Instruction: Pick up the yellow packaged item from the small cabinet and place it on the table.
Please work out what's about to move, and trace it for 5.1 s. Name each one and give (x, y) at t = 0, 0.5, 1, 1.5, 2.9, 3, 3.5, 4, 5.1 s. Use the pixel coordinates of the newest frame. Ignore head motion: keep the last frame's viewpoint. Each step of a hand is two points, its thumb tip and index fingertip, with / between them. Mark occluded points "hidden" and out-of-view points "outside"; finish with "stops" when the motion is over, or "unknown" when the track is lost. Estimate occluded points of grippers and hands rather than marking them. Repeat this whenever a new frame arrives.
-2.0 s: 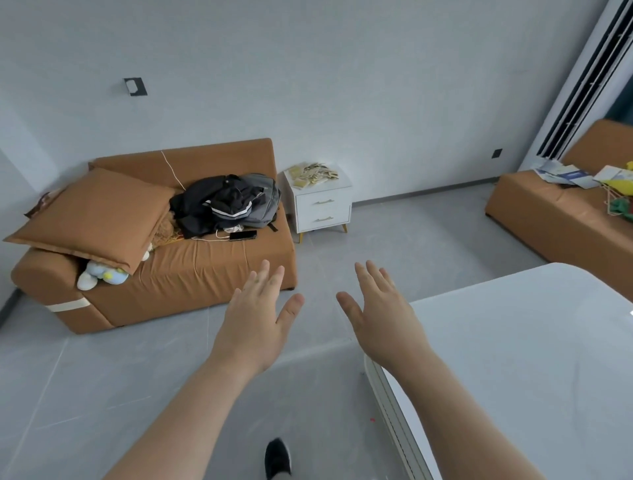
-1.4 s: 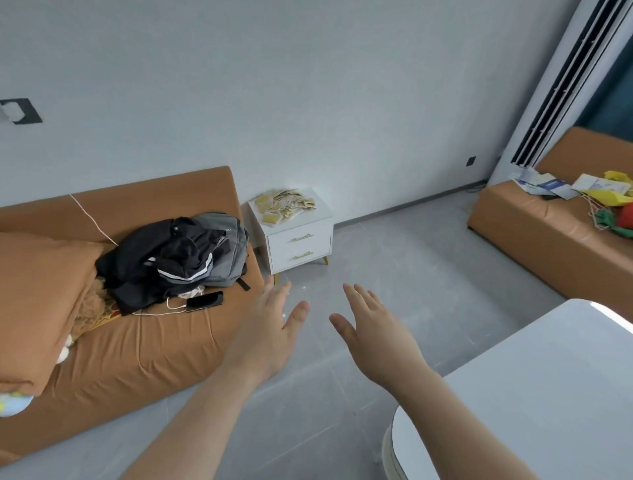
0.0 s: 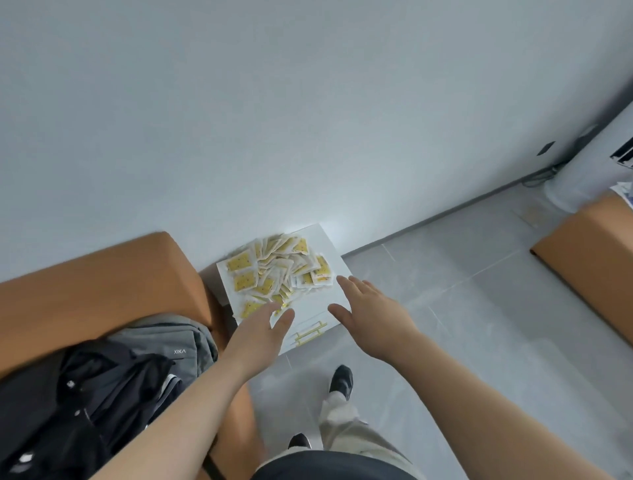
left hand: (291, 307)/(283, 301) (278, 251)/(278, 262) (261, 278)/(263, 288) (263, 279)/(264, 289) (256, 275)/(256, 281) (260, 275)/(260, 280) (265, 275)/(262, 293) (265, 276)/(267, 287) (264, 273)/(271, 285)
right hand: (333, 301)/(338, 272) (317, 243)/(321, 239) (313, 259)/(315, 266) (299, 255)/(304, 259) (286, 260)/(299, 263) stops

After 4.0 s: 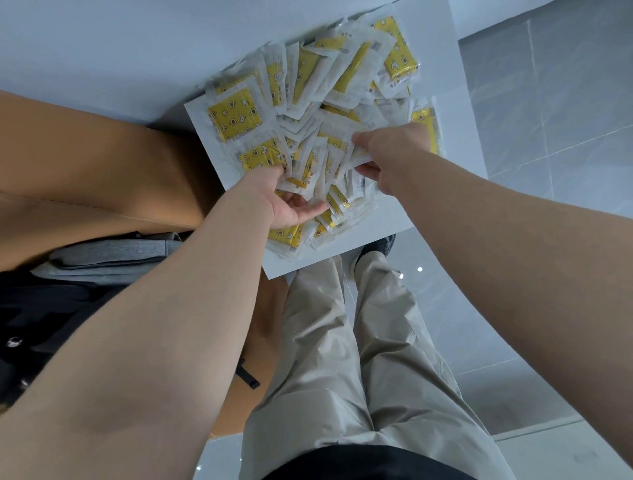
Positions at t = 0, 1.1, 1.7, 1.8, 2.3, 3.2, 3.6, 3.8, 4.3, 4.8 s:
bunch of yellow packets: (289, 161) (292, 162) (290, 167) (292, 166) (313, 155) hidden hidden hidden hidden hidden
bunch of yellow packets: (362, 133) (364, 132) (372, 142) (376, 143) (422, 140) outside hidden hidden outside outside
left hand: (297, 166)/(300, 190) (294, 161)/(310, 187) (301, 180)/(304, 180) (302, 180)/(304, 180) (326, 171)/(326, 173) unknown
right hand: (349, 140)/(373, 138) (352, 139)/(376, 135) (374, 156)/(393, 147) (380, 158)/(399, 147) (435, 158)/(461, 145) outside unknown

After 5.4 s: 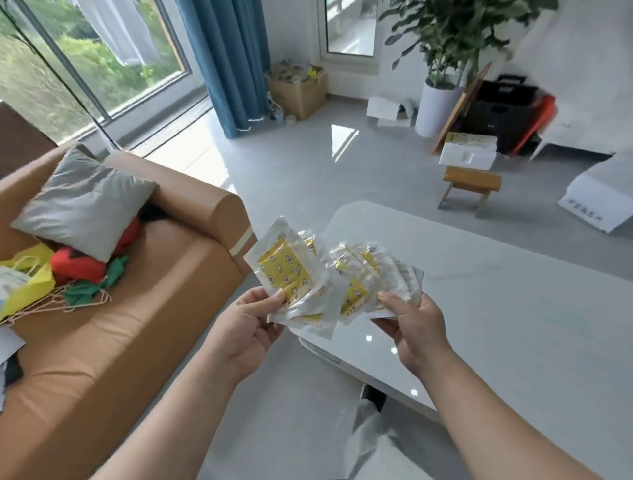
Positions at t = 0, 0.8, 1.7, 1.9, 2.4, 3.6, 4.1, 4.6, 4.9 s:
bunch of yellow packets: (294, 278) (364, 180) (360, 222) (360, 220) (357, 219) (357, 219) (357, 219) (357, 219) hidden
bunch of yellow packets: (374, 282) (415, 199) (397, 228) (395, 225) (388, 238) (376, 233) (376, 233) (376, 233) hidden
left hand: (286, 297)/(280, 293) (361, 181)/(356, 176) (362, 227)/(359, 224) (363, 226)/(354, 223) (351, 232)/(349, 230) (328, 162)/(328, 159) (234, 228)/(232, 228) outside outside
right hand: (380, 295)/(387, 286) (419, 201)/(425, 201) (402, 232)/(407, 231) (399, 228)/(405, 229) (391, 240)/(402, 255) (365, 157)/(360, 172) (272, 204)/(275, 214) (134, 406)/(156, 419) outside

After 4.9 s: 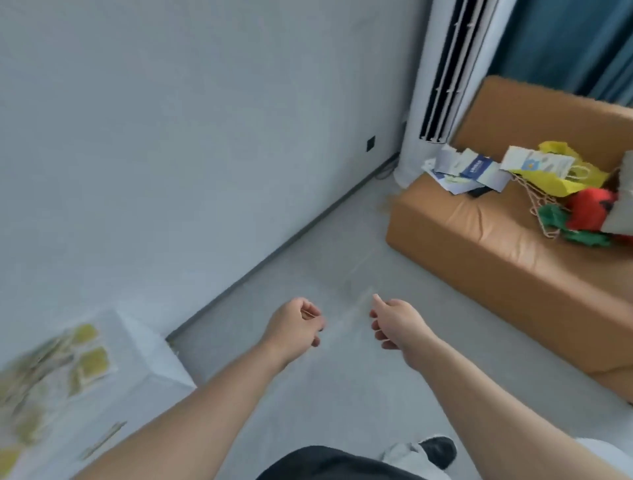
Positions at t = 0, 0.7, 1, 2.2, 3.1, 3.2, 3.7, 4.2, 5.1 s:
small bunch of yellow packets: (8, 460) (8, 460) (8, 460) (8, 460) outside outside (5, 475) (25, 453) outside
small bunch of yellow packets: (93, 364) (93, 364) (93, 364) (93, 364) (90, 364) (92, 365) (86, 369) (83, 375) (89, 361)
left hand: (322, 323)/(319, 318) (26, 456)/(30, 451) (12, 409)/(12, 409) outside outside outside (2, 456)/outside (18, 433)/(14, 445) outside
right hand: (376, 298)/(373, 317) (80, 369)/(94, 383) (64, 341)/(75, 352) (28, 368)/(35, 370) (67, 370)/(96, 366) (70, 370)/(99, 363) (61, 375)/(85, 372) (55, 384)/(81, 378) (68, 369)/(81, 361)

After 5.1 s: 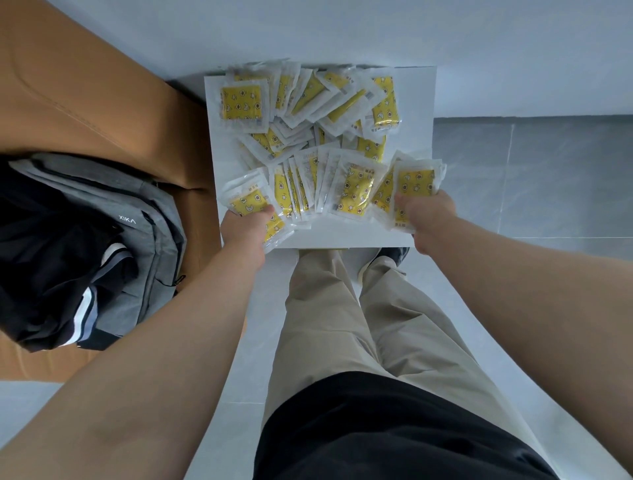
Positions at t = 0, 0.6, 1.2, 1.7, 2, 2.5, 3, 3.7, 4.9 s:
small bunch of yellow packets: (256, 207) (253, 193) (437, 56) outside outside outside outside outside outside
small bunch of yellow packets: (408, 190) (438, 174) outside outside outside outside outside outside outside
left hand: (275, 204)/(258, 203) (279, 193)/(261, 185) (516, 70)/(509, 29) outside outside outside outside outside outside
right hand: (392, 193)/(409, 190) (420, 178)/(437, 174) outside outside outside outside outside outside outside

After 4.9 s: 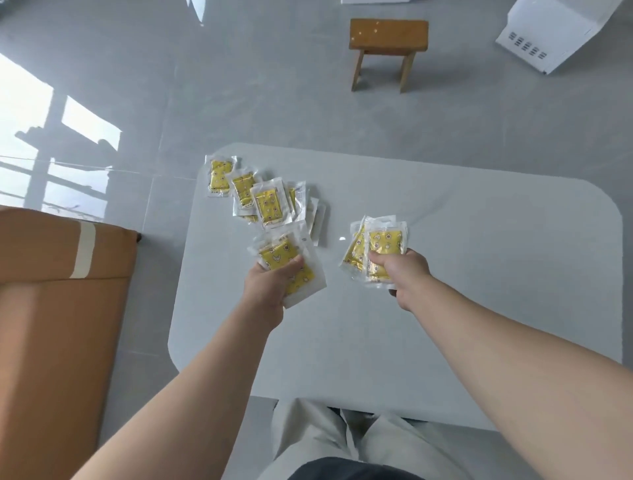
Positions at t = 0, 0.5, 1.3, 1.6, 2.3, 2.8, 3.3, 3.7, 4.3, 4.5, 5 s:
small bunch of yellow packets: (289, 262) (281, 246) (316, 223) (315, 226) (313, 228) (313, 228) (313, 228) hidden hidden hidden hidden
small bunch of yellow packets: (376, 249) (331, 213) (339, 216) (339, 216) (339, 216) (339, 216) (339, 216) hidden hidden hidden hidden
left hand: (304, 260)/(297, 253) (294, 246)/(287, 238) (324, 225)/(315, 221) (308, 228)/(294, 213) (274, 354)/(273, 345) outside outside outside outside outside outside
right hand: (367, 252)/(380, 251) (321, 214)/(338, 213) (362, 238)/(384, 238) (364, 258)/(380, 261) (333, 297)/(336, 316) (251, 476)/outside outside outside outside outside outside

